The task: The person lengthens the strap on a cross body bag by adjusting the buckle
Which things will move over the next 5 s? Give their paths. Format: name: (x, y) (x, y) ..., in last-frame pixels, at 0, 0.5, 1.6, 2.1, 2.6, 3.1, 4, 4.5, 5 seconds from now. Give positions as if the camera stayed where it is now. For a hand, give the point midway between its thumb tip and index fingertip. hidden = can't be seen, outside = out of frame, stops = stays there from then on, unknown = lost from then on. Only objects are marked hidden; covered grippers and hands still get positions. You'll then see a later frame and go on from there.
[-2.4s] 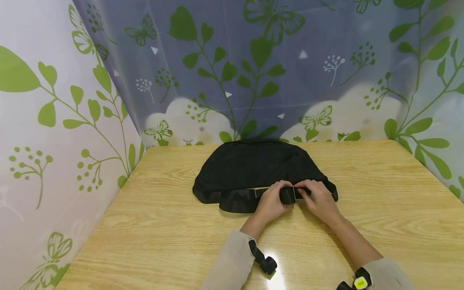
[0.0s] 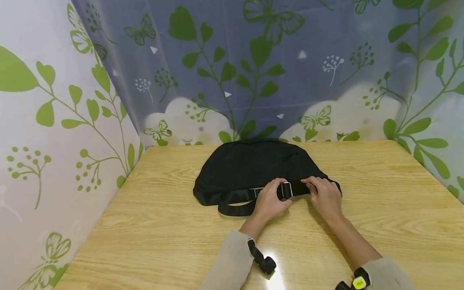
left hand: (286, 188) (286, 187) (284, 182) (288, 188) (286, 188) (282, 183) (282, 183) (281, 182) (278, 181)
right hand: (301, 181) (303, 180) (303, 181) (294, 184) (285, 191) (290, 184) stops

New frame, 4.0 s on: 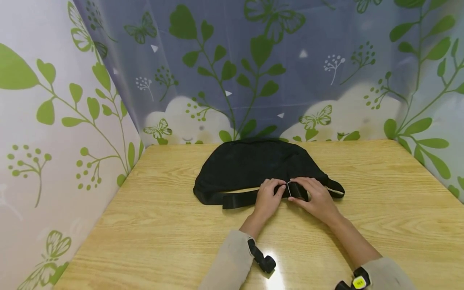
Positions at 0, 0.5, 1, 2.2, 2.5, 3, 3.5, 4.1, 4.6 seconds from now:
right hand: (288, 187) (290, 187) (290, 187) (291, 189) (291, 188) (291, 188) (296, 185) (308, 178) (306, 182)

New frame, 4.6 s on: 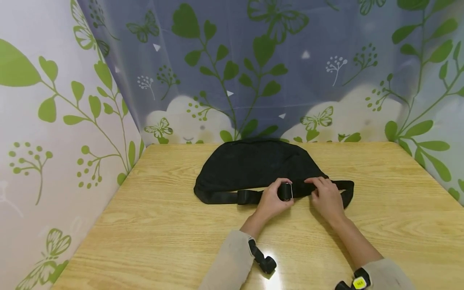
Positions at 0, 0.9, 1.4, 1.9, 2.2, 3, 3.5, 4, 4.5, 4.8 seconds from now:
left hand: (289, 188) (290, 190) (287, 186) (287, 187) (288, 187) (289, 185) (281, 181) stops
right hand: (307, 183) (296, 187) (304, 182) (310, 180) (311, 180) (286, 190) (289, 187) stops

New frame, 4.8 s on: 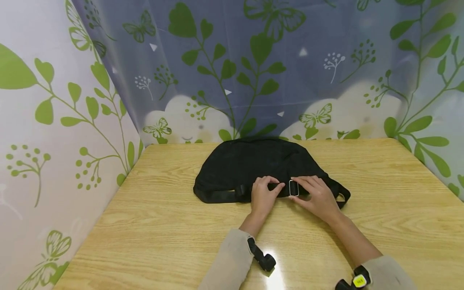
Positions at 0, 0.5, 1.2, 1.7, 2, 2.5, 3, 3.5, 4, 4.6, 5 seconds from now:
left hand: (280, 182) (283, 182) (284, 182) (284, 182) (281, 179) (285, 182) (283, 181) (291, 184) (291, 187) (286, 186) (286, 185)

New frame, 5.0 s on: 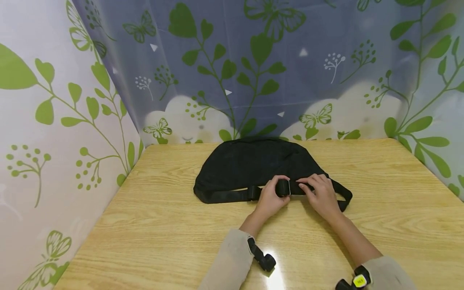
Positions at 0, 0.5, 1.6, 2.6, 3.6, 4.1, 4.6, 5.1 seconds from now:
left hand: (286, 186) (285, 184) (278, 180) (248, 191) (212, 176) (208, 170) (221, 175) (273, 243)
right hand: (295, 182) (303, 179) (308, 177) (284, 205) (267, 225) (255, 242) (288, 189) (316, 180)

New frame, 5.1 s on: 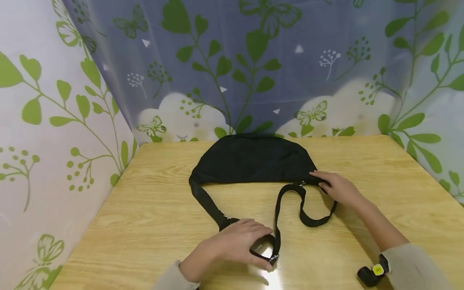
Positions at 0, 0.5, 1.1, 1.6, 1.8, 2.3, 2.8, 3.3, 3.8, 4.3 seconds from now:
left hand: (269, 240) (247, 226) (220, 188) (235, 235) (246, 251) (238, 225) (227, 228) (232, 225) (222, 225) (210, 186)
right hand: (311, 177) (312, 175) (318, 186) (308, 207) (300, 211) (318, 211) (338, 210) (297, 210) (302, 233) (256, 257)

